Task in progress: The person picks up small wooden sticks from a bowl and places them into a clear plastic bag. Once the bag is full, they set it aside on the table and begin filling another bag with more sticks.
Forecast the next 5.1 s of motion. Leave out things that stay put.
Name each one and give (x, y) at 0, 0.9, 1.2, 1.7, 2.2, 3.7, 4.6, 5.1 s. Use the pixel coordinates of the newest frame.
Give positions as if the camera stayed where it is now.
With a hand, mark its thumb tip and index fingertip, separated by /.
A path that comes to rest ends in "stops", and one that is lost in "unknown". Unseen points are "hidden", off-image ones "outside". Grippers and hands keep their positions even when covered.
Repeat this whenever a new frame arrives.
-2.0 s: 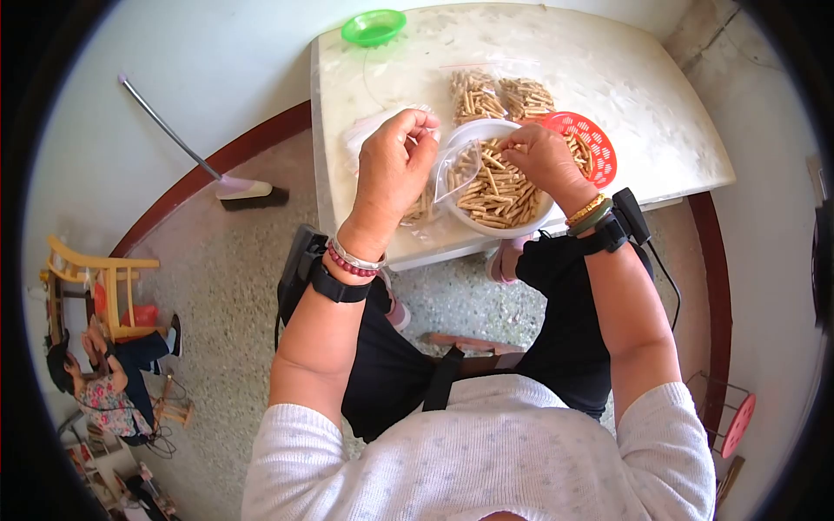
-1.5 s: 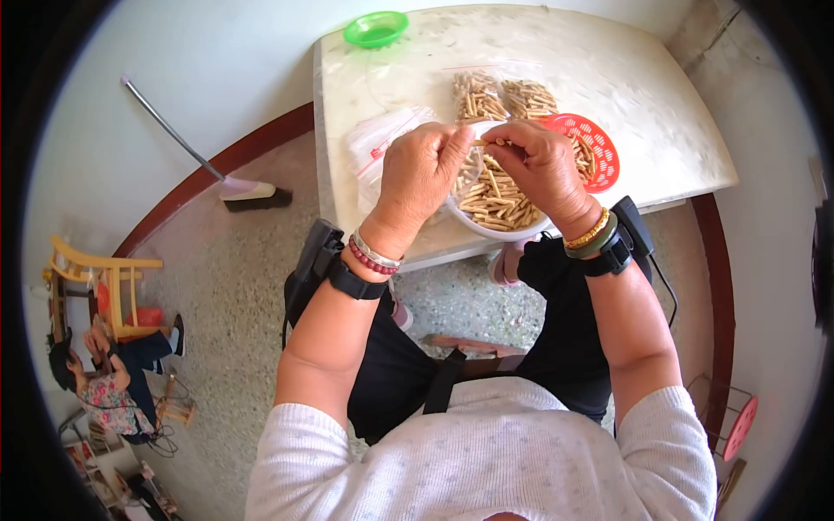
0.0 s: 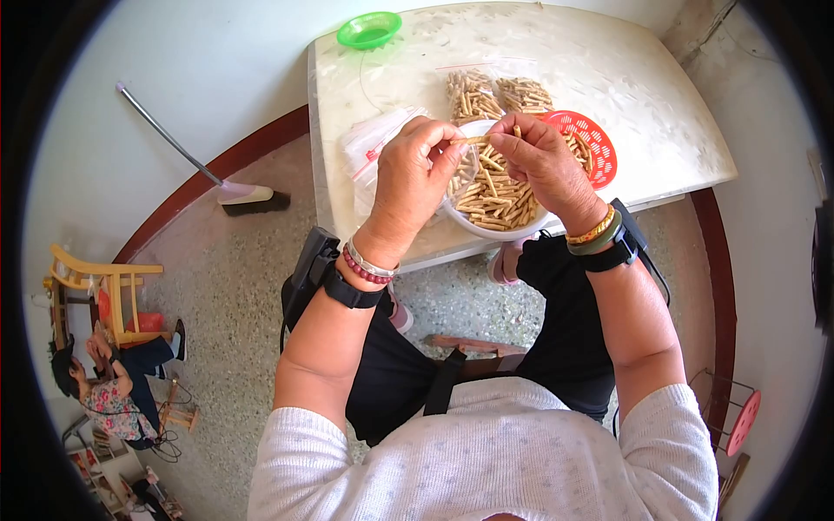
clear plastic zip bag, partly filled: (456, 173) (439, 189) (439, 186) (411, 177) (410, 161) (434, 173) stops
left hand: (461, 145)/(456, 139) (444, 141)/(430, 149) (441, 162)/(434, 155) (396, 139)/(401, 124) (388, 137)/(395, 123) (430, 130)/(433, 120) (437, 126)/(441, 121) (436, 134)/(440, 125)
right hand: (493, 137)/(490, 141) (508, 124)/(502, 143) (498, 126)/(497, 134) (435, 157)/(433, 156) (448, 145)/(438, 139) (479, 128)/(476, 116) (475, 139)/(478, 127) (471, 146)/(474, 126)

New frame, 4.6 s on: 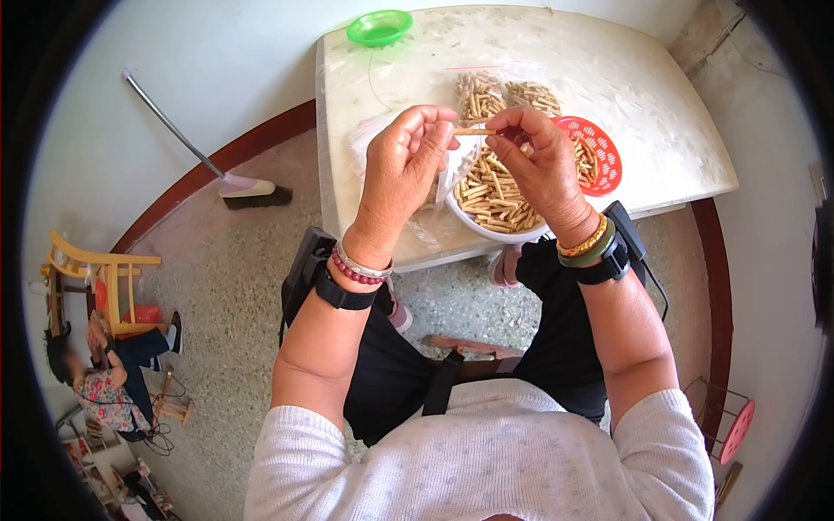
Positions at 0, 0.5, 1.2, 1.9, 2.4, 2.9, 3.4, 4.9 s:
clear plastic zip bag, partly filled: (447, 176) (447, 177) (446, 180) (429, 168) (435, 178) (441, 174) (460, 159) (462, 166)
left hand: (451, 125)/(454, 121) (449, 133)/(453, 125) (452, 152)/(436, 137) (410, 136)/(407, 135) (437, 149)/(429, 140) (438, 146)/(434, 130) (462, 138)/(457, 150) (462, 147)/(453, 145)
right hand: (487, 141)/(491, 129) (484, 147)/(487, 128) (502, 138)/(506, 131) (477, 130)/(470, 126) (513, 166)/(515, 166) (497, 168)/(505, 166) (500, 142)/(485, 134) (502, 146)/(491, 129)

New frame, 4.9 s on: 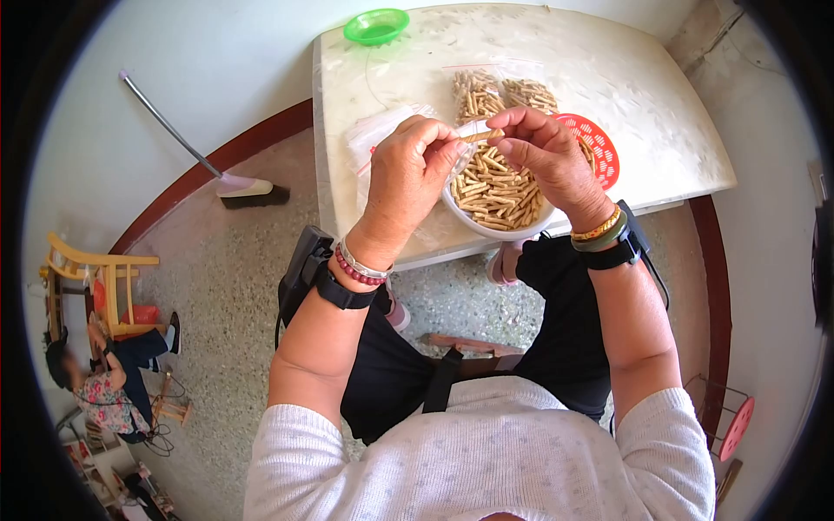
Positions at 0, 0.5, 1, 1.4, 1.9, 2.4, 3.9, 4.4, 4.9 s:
clear plastic zip bag, partly filled: (459, 163) (463, 160) (466, 165) (470, 159) (466, 158) (447, 165) (406, 165) (416, 161) (433, 170)
left hand: (459, 144)/(451, 143) (464, 148)/(457, 149) (473, 149)/(465, 154) (474, 156)/(467, 158) (466, 147)/(462, 153) (436, 120)/(442, 134) (384, 126)/(384, 128) (397, 137)/(395, 124) (437, 145)/(424, 133)
right hand: (500, 143)/(488, 126) (498, 135)/(493, 138) (500, 131)/(501, 145) (509, 123)/(502, 138) (500, 135)/(493, 131) (506, 128)/(502, 132) (425, 136)/(423, 127) (451, 127)/(444, 117) (519, 159)/(518, 156)

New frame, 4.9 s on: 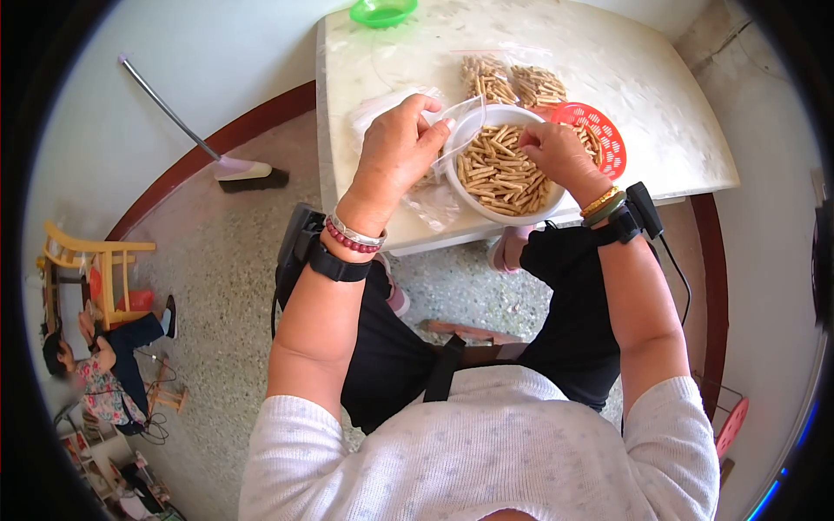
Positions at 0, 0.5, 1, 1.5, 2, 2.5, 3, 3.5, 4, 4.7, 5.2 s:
clear plastic zip bag, partly filled: (443, 150) (446, 147) (441, 150) (453, 135) (457, 155) (459, 147) (460, 148) (456, 142) (445, 158) (434, 146) (442, 155)
small wooden stick: hidden hidden hidden (511, 107) (495, 131) (487, 118) (487, 119) (493, 115) (474, 120) hidden hidden
left hand: (448, 124)/(435, 112) (444, 112)/(435, 97) (432, 107)/(425, 93) (442, 100)/(447, 85) (479, 125)/(478, 116) (469, 110)/(463, 116) (469, 109)/(462, 122) (445, 87)/(456, 97) (440, 126)/(435, 116) (417, 117)/(419, 113) (432, 127)/(440, 117)
right hand: (528, 144)/(527, 141) (509, 142)/(506, 140) (507, 139)/(505, 134) (521, 108)/(498, 96) (507, 119)/(480, 108) (495, 125)/(493, 119) (503, 116)/(500, 125) (517, 104)/(509, 121) (491, 119)/(496, 111) (514, 98)/(511, 90) (502, 146)/(487, 142)

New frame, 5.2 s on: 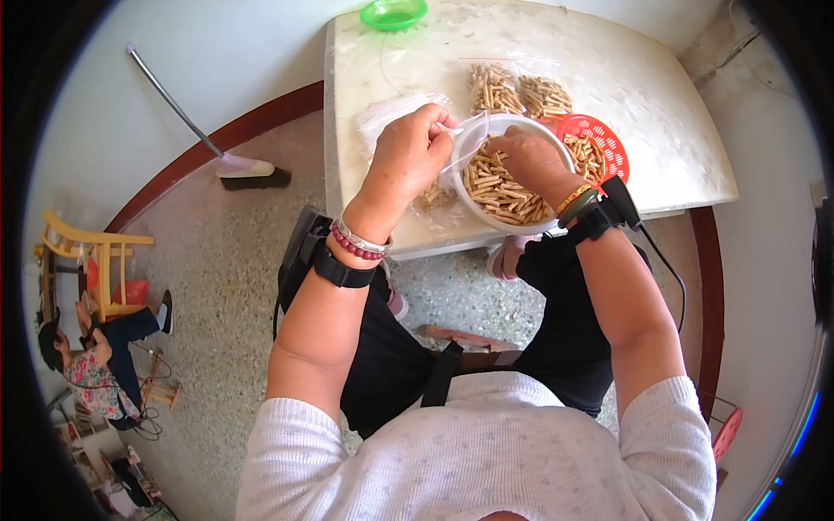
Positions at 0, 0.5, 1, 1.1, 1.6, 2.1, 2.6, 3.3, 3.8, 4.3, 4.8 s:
clear plastic zip bag, partly filled: (450, 163) (451, 164) (451, 161) (451, 161) (472, 144) (479, 146) (488, 132) (481, 155) (469, 158) (449, 160) (443, 166)
small wooden stick: hidden hidden hidden hidden (524, 126) (514, 128) (514, 124) (502, 129) (501, 122) (502, 115) (467, 140)
left hand: (441, 135)/(449, 125) (444, 136)/(450, 125) (446, 135)/(452, 123) (446, 135)/(451, 122) (466, 125)/(474, 110) (503, 151)/(493, 135) (497, 137)/(490, 143) (487, 137)/(481, 139) (473, 116)/(465, 122) (449, 113)/(435, 111) (448, 131)/(443, 129)
right hand: (508, 156)/(493, 151) (500, 152)/(491, 146) (504, 149)/(496, 144) (505, 148)/(496, 142) (531, 123)/(513, 100) (530, 114)/(520, 107) (535, 113)/(526, 109) (526, 123)/(518, 116) (524, 127)/(520, 120) (524, 123)/(520, 116) (493, 136)/(491, 131)

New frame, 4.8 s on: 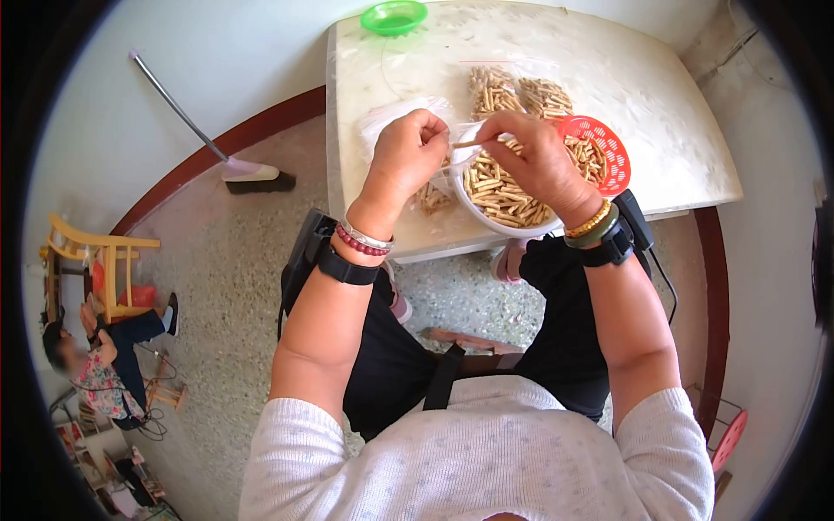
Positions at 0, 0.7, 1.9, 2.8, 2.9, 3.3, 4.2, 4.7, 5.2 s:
clear plastic zip bag, partly filled: (443, 169) (426, 161) (451, 168) (471, 149) (471, 152) (468, 156) (468, 157) (467, 162) (457, 160)
small wooden stick: hidden hidden hidden (514, 120) (502, 126) (494, 125) (487, 130) (485, 136) (500, 123)
left hand: (447, 135)/(442, 133) (422, 124)/(421, 122) (449, 131)/(445, 126) (471, 117)/(474, 124) (474, 121)/(476, 130) (475, 131)/(468, 130) (476, 138)/(470, 127) (472, 137)/(470, 132) (455, 133)/(446, 118)
right hand: (491, 139)/(488, 134) (448, 143)/(429, 137) (507, 168)/(495, 164) (523, 124)/(507, 112) (513, 130)/(497, 116) (511, 133)/(497, 117) (515, 130)/(502, 120) (500, 141)/(488, 132) (513, 131)/(507, 122)

